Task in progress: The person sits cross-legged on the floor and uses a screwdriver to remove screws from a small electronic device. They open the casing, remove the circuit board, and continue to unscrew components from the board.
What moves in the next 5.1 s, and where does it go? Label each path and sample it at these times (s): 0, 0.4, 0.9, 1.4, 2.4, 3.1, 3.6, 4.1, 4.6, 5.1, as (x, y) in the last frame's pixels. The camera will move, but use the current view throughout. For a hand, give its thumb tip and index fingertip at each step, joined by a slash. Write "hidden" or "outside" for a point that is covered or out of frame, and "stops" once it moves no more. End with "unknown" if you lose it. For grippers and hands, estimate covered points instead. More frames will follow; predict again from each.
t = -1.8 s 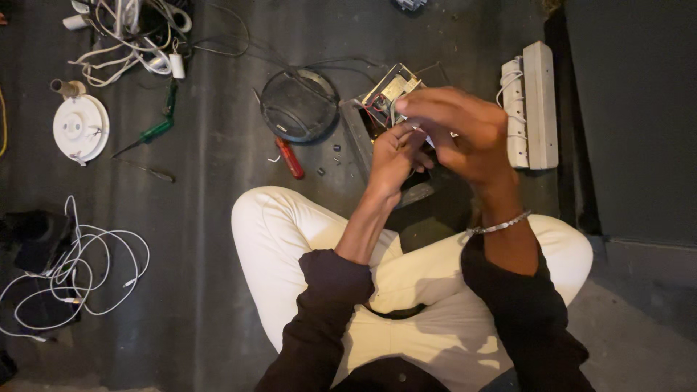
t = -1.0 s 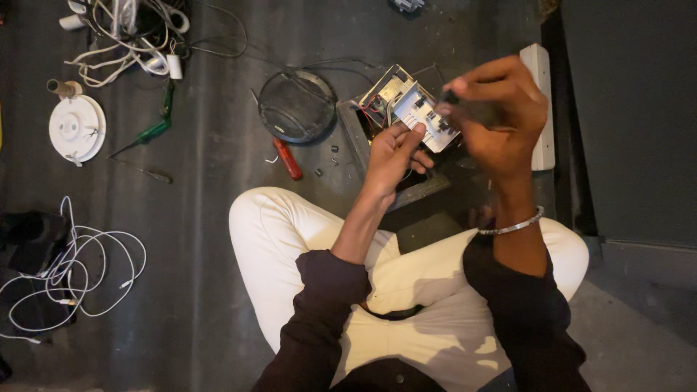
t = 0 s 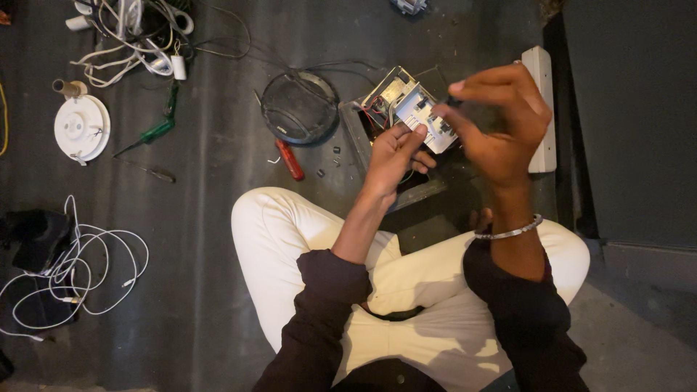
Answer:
green-handled screwdriver: (452, 102) (441, 104) (441, 105) (438, 105) (441, 102) (447, 101) (447, 98) (449, 93) (441, 95) (445, 98)
right hand: (440, 106)/(457, 85) (428, 117)/(447, 84) (428, 124)/(450, 90) (429, 115)/(446, 83) (449, 103)/(453, 79) (435, 104)/(446, 79) (435, 98)/(448, 76) (445, 98)/(461, 76) (445, 108)/(449, 80) (455, 105)/(457, 78)

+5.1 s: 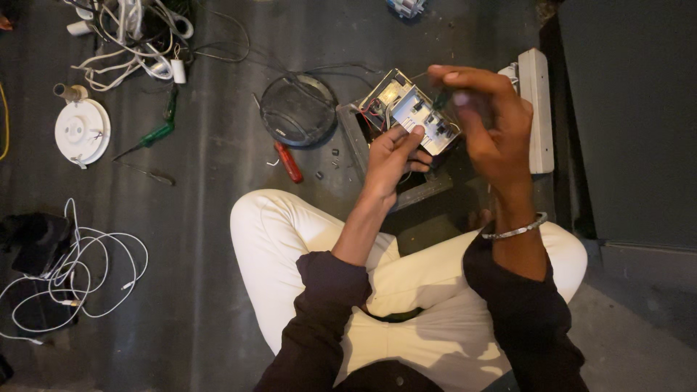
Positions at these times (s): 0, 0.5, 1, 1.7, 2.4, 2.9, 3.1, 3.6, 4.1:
green-handled screwdriver: (442, 99) (442, 94) (444, 92) (462, 91) (443, 98) (448, 100) (449, 94) (452, 98) (458, 94)
right hand: (452, 105)/(455, 79) (445, 103)/(458, 79) (432, 95)/(452, 71) (460, 91)/(482, 73) (445, 101)/(450, 69) (433, 113)/(458, 73) (453, 103)/(460, 72) (461, 99)/(464, 75) (451, 106)/(471, 75)

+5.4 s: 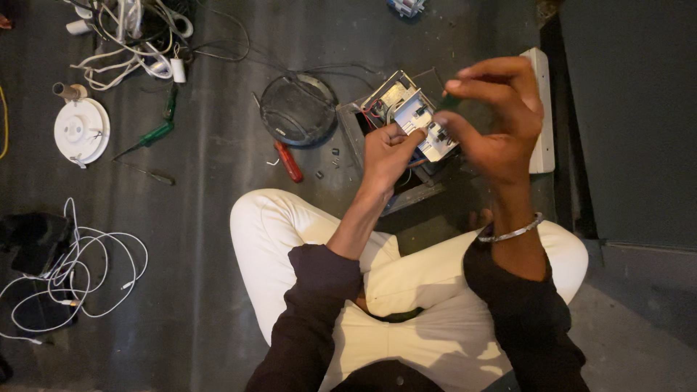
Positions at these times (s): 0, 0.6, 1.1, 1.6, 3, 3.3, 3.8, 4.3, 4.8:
right hand: (438, 114)/(456, 88) (428, 106)/(454, 83) (433, 107)/(456, 79) (434, 107)/(450, 79) (443, 100)/(450, 75) (439, 106)/(443, 79) (446, 102)/(453, 79) (447, 104)/(453, 79) (439, 106)/(451, 71)

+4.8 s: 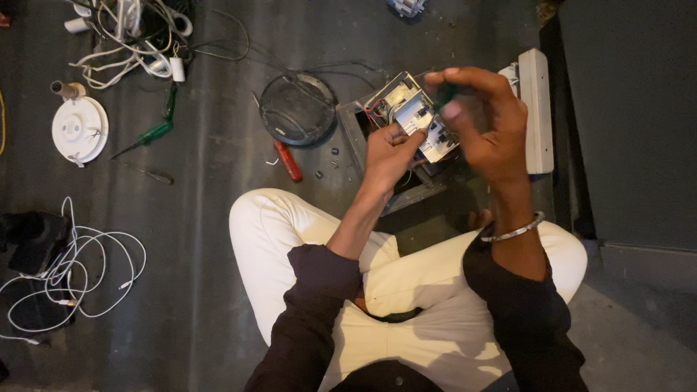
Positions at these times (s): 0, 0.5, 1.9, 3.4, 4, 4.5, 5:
green-handled screwdriver: (443, 97) (434, 102) (448, 94) (434, 129) (423, 131) (458, 106) (454, 109)
right hand: (438, 106)/(451, 71) (419, 135)/(441, 84) (436, 108)/(449, 63) (446, 142)/(437, 118) (430, 137)/(437, 124) (454, 115)/(455, 101) (444, 120)/(451, 109)

